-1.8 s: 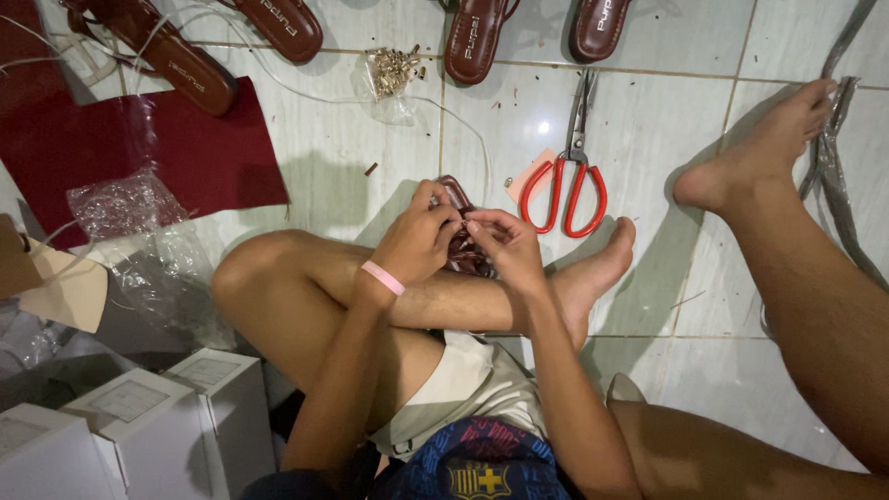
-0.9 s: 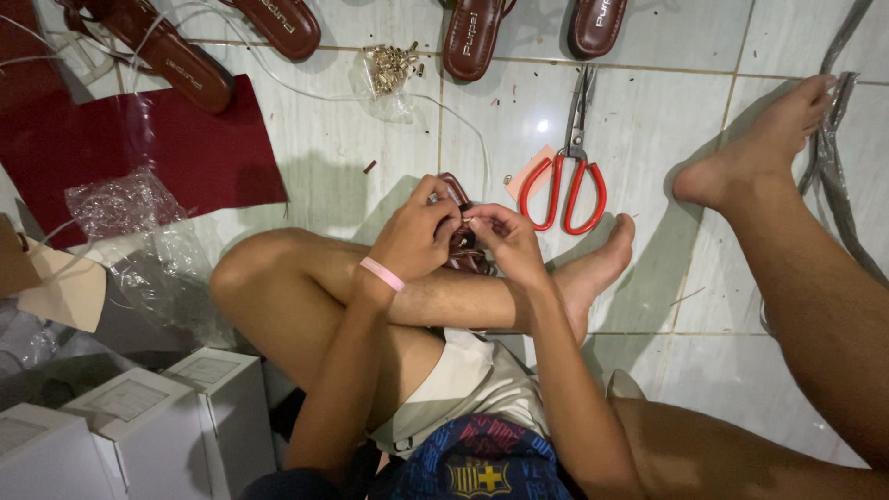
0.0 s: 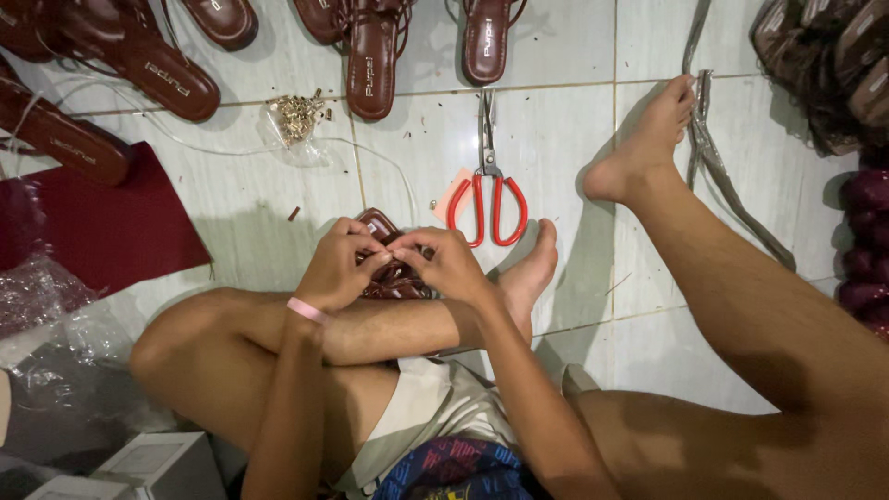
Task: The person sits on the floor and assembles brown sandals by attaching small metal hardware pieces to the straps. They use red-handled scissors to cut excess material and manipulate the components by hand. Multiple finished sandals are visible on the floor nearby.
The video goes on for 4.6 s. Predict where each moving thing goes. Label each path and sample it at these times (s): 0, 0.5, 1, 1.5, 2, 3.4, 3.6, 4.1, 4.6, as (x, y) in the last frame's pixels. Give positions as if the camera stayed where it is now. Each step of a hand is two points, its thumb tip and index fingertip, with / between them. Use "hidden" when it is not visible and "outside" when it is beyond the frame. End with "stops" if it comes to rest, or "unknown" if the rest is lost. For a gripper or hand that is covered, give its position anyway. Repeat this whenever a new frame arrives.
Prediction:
brown strappy sandal: (388, 261) (388, 258) (389, 254) (389, 251) (389, 242) hidden hidden hidden hidden
left hand: (387, 258)/(382, 251) (382, 257)/(380, 251) (384, 248)/(381, 244) (386, 252)/(385, 244) (383, 237)/(377, 233) outside outside (876, 253)/(884, 230) (731, 259)/(733, 244)
right hand: (397, 252)/(395, 246) (398, 249)/(397, 242) (398, 244)/(397, 238) (398, 243)/(397, 236) (499, 169)/(511, 153) (796, 332)/(773, 330) outside outside (817, 414)/(844, 407)

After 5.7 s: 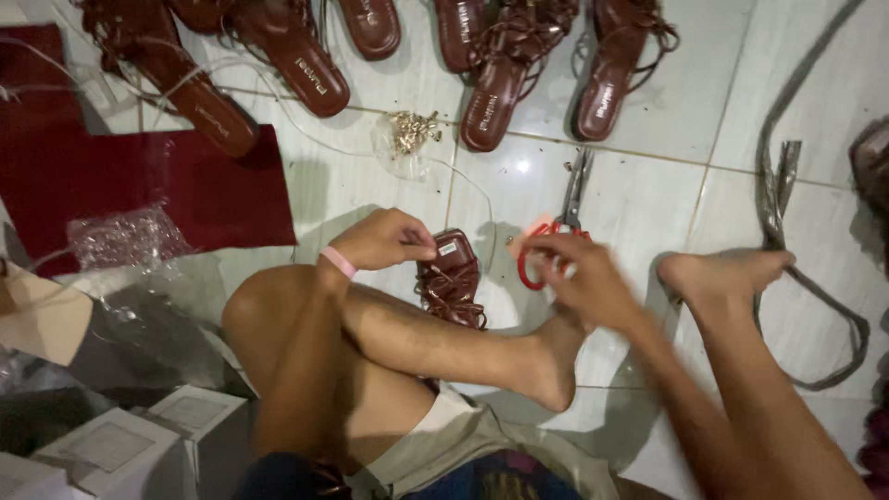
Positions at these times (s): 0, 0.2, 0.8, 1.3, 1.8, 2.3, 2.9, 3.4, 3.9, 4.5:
brown strappy sandal: (451, 281) (397, 272) (325, 250) (308, 238) (309, 241) (309, 241) (309, 241) (309, 241) (309, 241) (312, 253)
left hand: (431, 256)/(433, 250) (369, 261)/(373, 253) (302, 251)/(299, 245) (282, 244)/(279, 241) (231, 189)/(228, 191) (229, 194)/(221, 188) (235, 192)/(224, 186) (221, 180)/(216, 169) (245, 177)/(246, 171) (312, 241)/(313, 226)
right hand: (534, 264)/(525, 243) (394, 279)/(399, 258) (311, 255)/(316, 246) (295, 247)/(297, 243) (346, 175)/(350, 162) (397, 127)/(403, 118) (380, 90)/(379, 83) (394, 193)/(391, 183) (392, 208)/(393, 198) (373, 198)/(378, 187)

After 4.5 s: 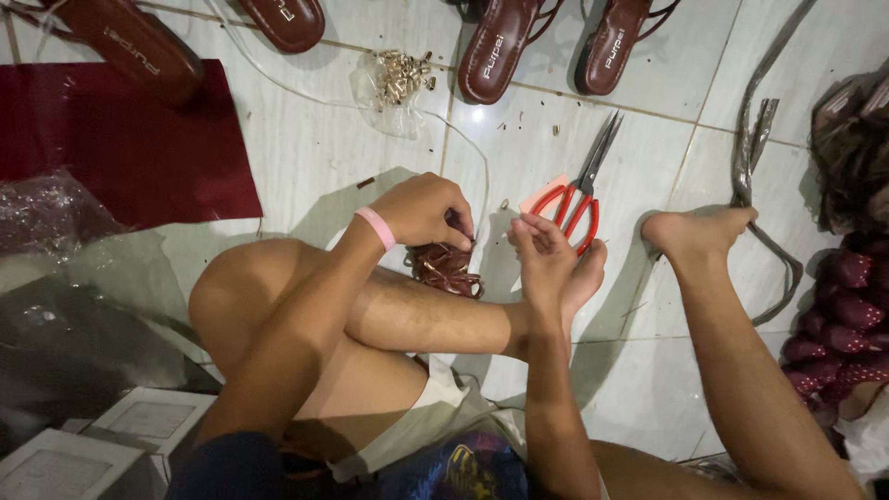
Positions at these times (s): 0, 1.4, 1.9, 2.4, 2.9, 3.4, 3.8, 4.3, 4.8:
small gold metal strap tip: hidden hidden hidden hidden (488, 233) (478, 233) (469, 234) stops
right hand: (518, 224)/(523, 214) (521, 175)/(530, 164) (450, 99)/(458, 93) (505, 144)/(509, 135) (492, 241)/(497, 222) (478, 244)/(470, 212) (481, 240)/(483, 208) stops

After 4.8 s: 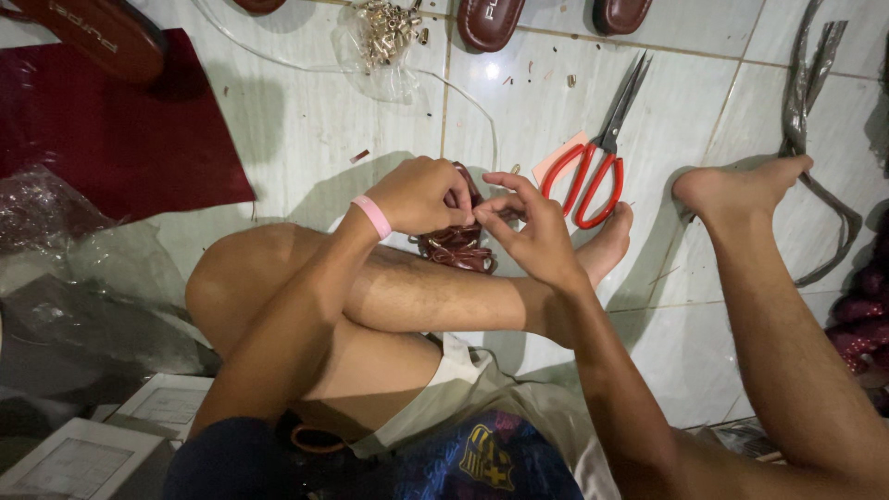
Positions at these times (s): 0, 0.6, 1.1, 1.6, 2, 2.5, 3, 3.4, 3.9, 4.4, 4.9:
small gold metal strap tip: (474, 210) (472, 216) (471, 224) hidden hidden hidden (518, 177) (482, 197) (481, 188) (466, 192) (464, 190)
right hand: (480, 216)/(487, 178) (479, 224)/(480, 199) (478, 226)/(478, 214) (487, 227)/(488, 218) (485, 223)/(486, 214) (526, 181)/(531, 174) (516, 179)/(522, 172) (491, 206)/(486, 182) (488, 201)/(485, 184) (475, 201)/(469, 188) (476, 196)/(464, 179)

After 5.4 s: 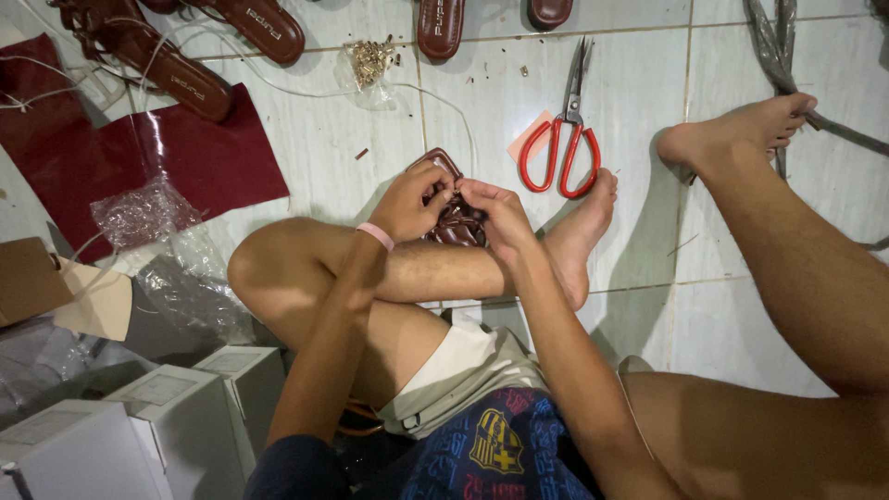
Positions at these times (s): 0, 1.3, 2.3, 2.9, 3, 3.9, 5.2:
brown strappy sandal: (451, 206) (451, 204) (450, 203) (447, 204) (447, 205) (451, 207) (428, 188)
left hand: (448, 195)/(448, 189) (447, 195)/(445, 193) (449, 192)/(445, 188) (450, 191)/(449, 193) (450, 192)/(447, 194) (453, 196)/(447, 194) (428, 137)/(427, 130)
right hand: (467, 191)/(458, 184) (462, 192)/(459, 186) (467, 188)/(466, 182) (464, 188)/(461, 179) (465, 190)/(461, 180) (462, 187)/(460, 181) (489, 133)/(486, 132)

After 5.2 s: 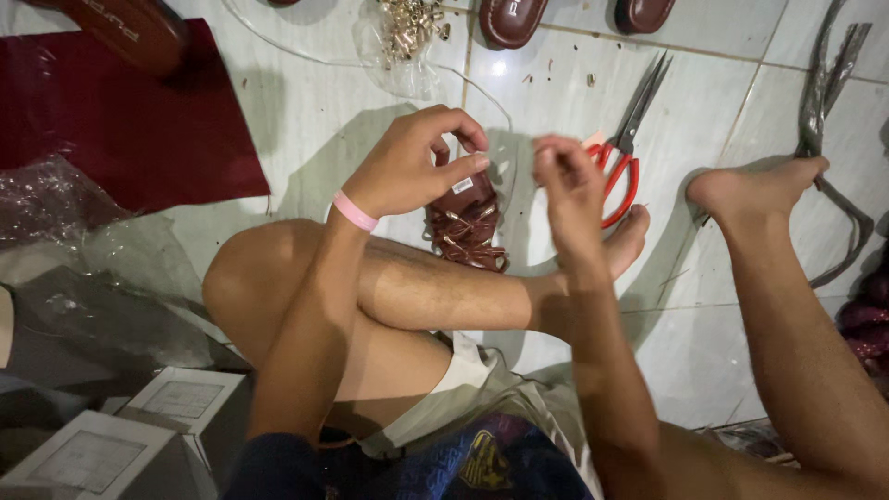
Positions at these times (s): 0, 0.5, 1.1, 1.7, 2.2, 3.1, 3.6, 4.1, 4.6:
brown strappy sandal: (465, 215) (465, 215) (471, 227) (473, 232) (477, 239) (480, 239) (486, 241) stops
small gold metal strap tip: hidden (504, 177) (492, 214) (489, 223) stops
left hand: (483, 161)/(481, 147) (493, 182)/(491, 175) (466, 208)/(461, 208) (469, 221)/(467, 221) (479, 230)/(464, 225) (472, 220)/(466, 223) (483, 230)/(468, 227) (476, 224)/(470, 228) (473, 223)/(470, 225)
right hand: (540, 152)/(535, 147) (510, 185)/(507, 176) (502, 222)/(498, 204) (499, 225)/(501, 217) stops

